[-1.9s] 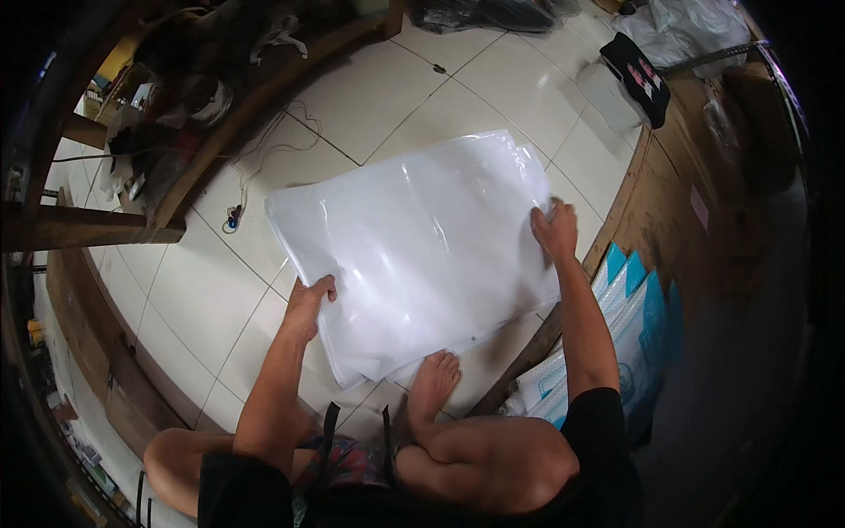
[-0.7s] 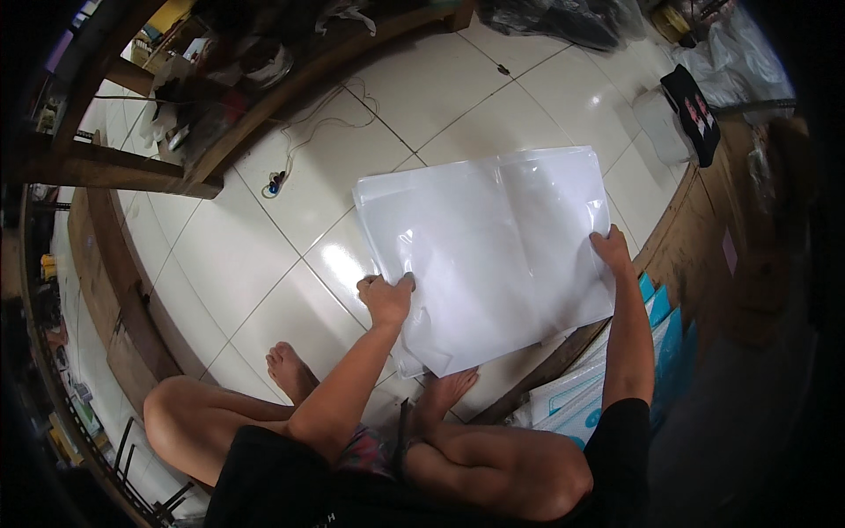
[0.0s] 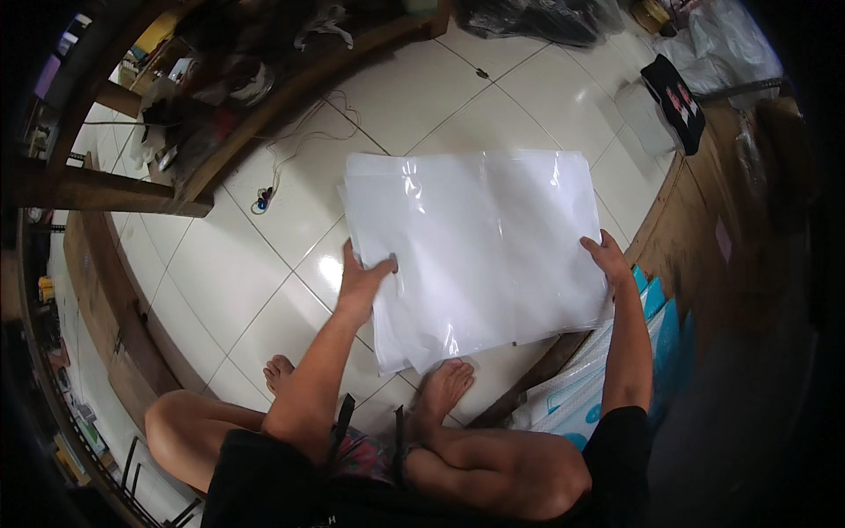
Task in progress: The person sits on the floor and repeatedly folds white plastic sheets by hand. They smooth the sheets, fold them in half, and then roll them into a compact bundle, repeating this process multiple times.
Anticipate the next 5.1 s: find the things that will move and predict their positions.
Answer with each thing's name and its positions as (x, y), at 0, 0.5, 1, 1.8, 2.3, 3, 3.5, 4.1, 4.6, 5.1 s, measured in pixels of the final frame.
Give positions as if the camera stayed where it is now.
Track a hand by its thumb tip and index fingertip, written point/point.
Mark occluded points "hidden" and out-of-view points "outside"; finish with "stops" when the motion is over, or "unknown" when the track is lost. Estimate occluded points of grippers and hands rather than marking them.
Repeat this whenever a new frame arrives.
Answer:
stack of white plastic bags: (475, 253) (472, 252) (468, 248) (467, 248) (438, 254) (446, 255) (437, 252) (407, 262) (436, 208) (442, 238)
left hand: (391, 261)/(368, 245) (382, 249)/(385, 244) (374, 242)/(383, 242) (372, 246)/(382, 247) (372, 251)/(377, 255) (389, 259)/(388, 260) (394, 252)/(391, 260) (384, 258)/(378, 251) (424, 277)/(410, 257) (416, 304)/(414, 264)
right hand: (582, 241)/(586, 236) (571, 242)/(578, 229) (576, 234)/(576, 235) (577, 248)/(581, 238) (498, 274)/(516, 250) (526, 240)/(529, 231) (497, 242)/(515, 228) (431, 225)/(447, 218) (480, 263)/(504, 214) (587, 347)/(597, 170)

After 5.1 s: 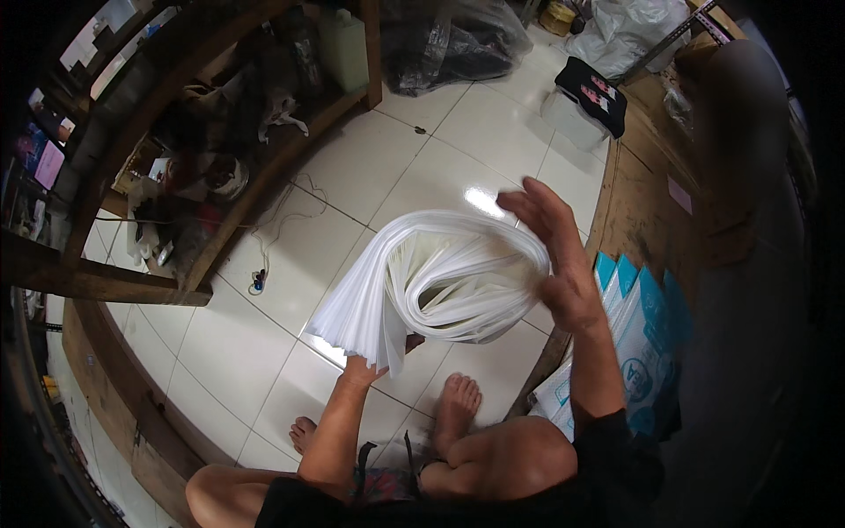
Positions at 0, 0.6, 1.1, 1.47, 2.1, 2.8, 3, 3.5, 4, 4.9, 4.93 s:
stack of white plastic bags: (425, 280) hidden hidden hidden (493, 248) (420, 288) (417, 282) (433, 289) (440, 286) stops
right hand: (535, 308)/(518, 189) (388, 346)/(373, 225) (334, 383)/(297, 255) (380, 281)/(375, 160) (333, 363)/(297, 228) (419, 341)/(421, 196) (439, 325)/(453, 164) (532, 349)/(539, 320) (526, 358)/(547, 341) (534, 361)/(555, 317) (532, 362)/(553, 315)

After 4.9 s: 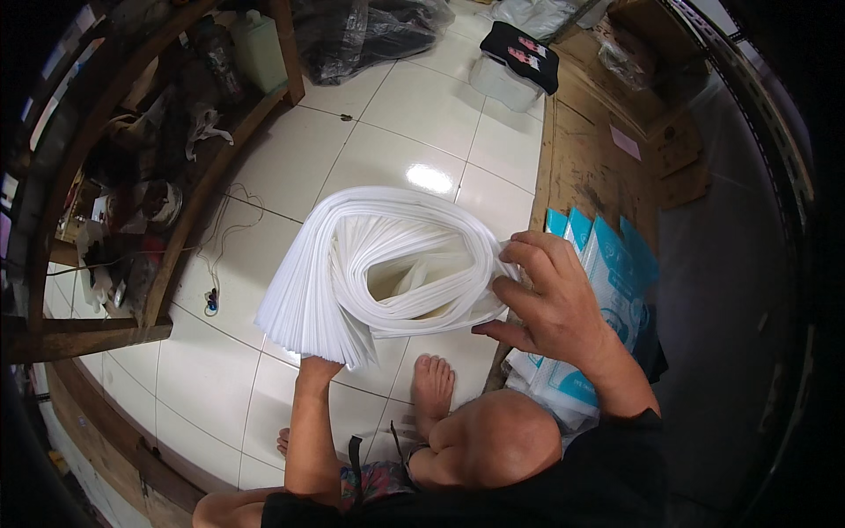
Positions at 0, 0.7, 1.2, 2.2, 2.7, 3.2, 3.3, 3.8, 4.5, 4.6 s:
right hand: (487, 334)/(498, 283) (485, 323)/(495, 278) (492, 349)/(487, 316) (483, 344)/(474, 314) (498, 334)/(493, 310) (493, 385)/(473, 374) (495, 399)/(474, 388) (509, 327)/(502, 279) (499, 345)/(485, 336) (500, 344)/(484, 332)

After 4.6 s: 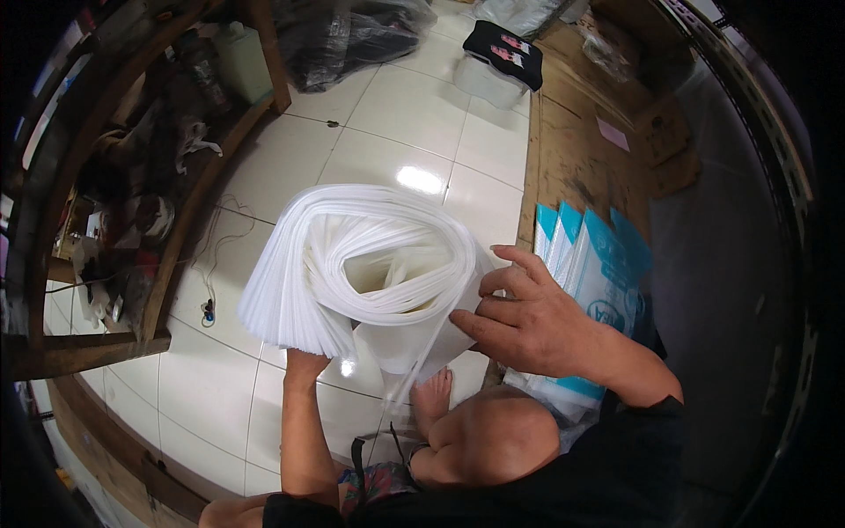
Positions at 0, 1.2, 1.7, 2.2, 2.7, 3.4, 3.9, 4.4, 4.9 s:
stack of white plastic bags: (367, 268) (364, 260) (361, 258) (364, 257) (365, 259) (355, 261) (353, 261) (352, 271) (318, 274)
left hand: (346, 327)/(331, 301) (359, 315)/(338, 285) (358, 315)/(332, 283) (357, 314)/(336, 285) (363, 318)/(340, 284) (357, 335)/(338, 302) (380, 328)/(358, 296) (380, 318)/(362, 290) (371, 324)/(352, 294)
right hand: (489, 340)/(472, 329) (501, 357)/(492, 355) (529, 334)/(519, 334) (582, 280)/(582, 275) (461, 384)/(452, 380) (386, 319)/(399, 309) (354, 315)/(362, 270) (346, 258)/(351, 158) (289, 314)/(273, 191)

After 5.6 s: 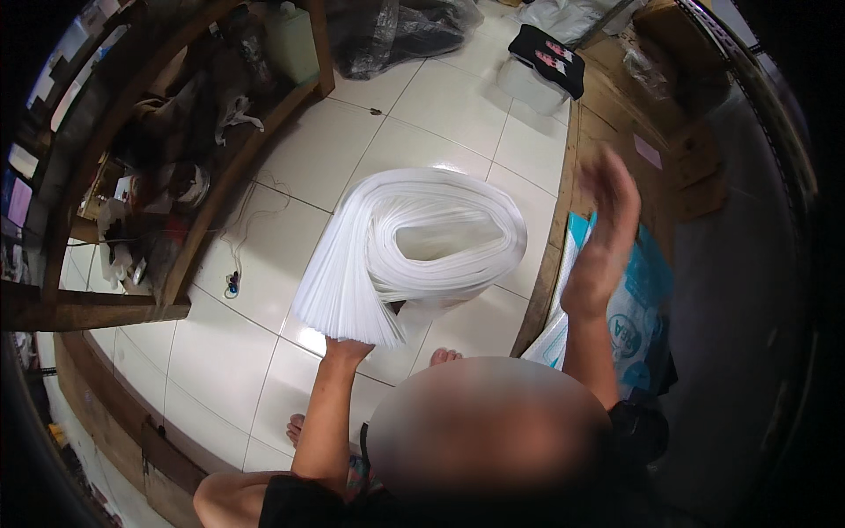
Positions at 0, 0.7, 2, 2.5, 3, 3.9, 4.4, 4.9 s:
stack of white plastic bags: (403, 251) (425, 248) (392, 279) (412, 274) stops
left hand: (397, 305)/(387, 281) (401, 321)/(394, 300) (317, 276)/(320, 278) (315, 275)/(318, 279) (313, 275)/(315, 281) (321, 290)/(292, 277) (321, 290)/(302, 286) (319, 291)/(307, 292)
right hand: (485, 262)/(547, 160) (433, 284)/(452, 264) (389, 316)/(386, 307) (498, 256)/(501, 244) (488, 231)/(514, 208) (506, 238)/(514, 236) (505, 238)/(515, 236) (502, 239)/(508, 237)

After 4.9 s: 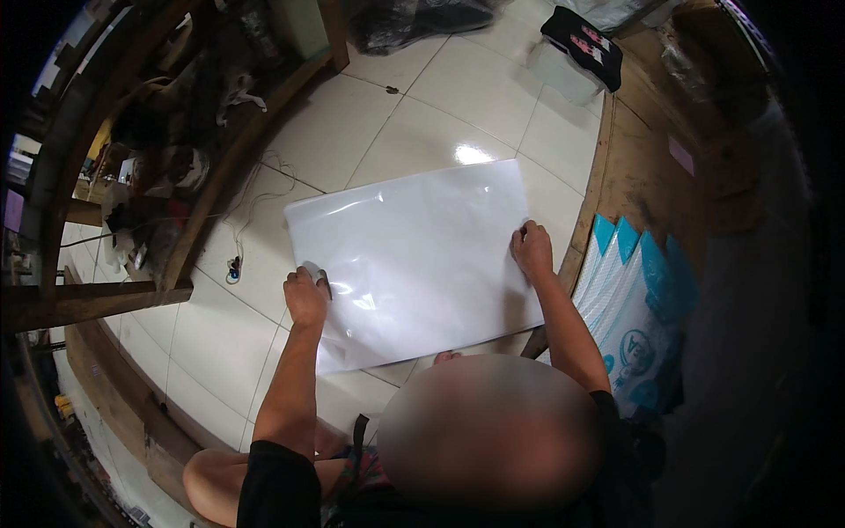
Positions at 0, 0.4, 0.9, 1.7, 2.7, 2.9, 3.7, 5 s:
left hand: (321, 278)/(309, 278) (323, 283)/(311, 279) (322, 280)/(310, 280) (315, 280)/(305, 279) (527, 264)/(531, 227) (522, 225)/(520, 188) (451, 302)/(424, 269) (450, 225)/(425, 197)
right hand: (518, 234)/(525, 233) (492, 266)/(509, 236) (490, 285)/(517, 252) (489, 300)/(518, 266) (487, 310)/(507, 278) (488, 313)/(508, 278) (495, 305)/(515, 272) (469, 221)/(476, 182)

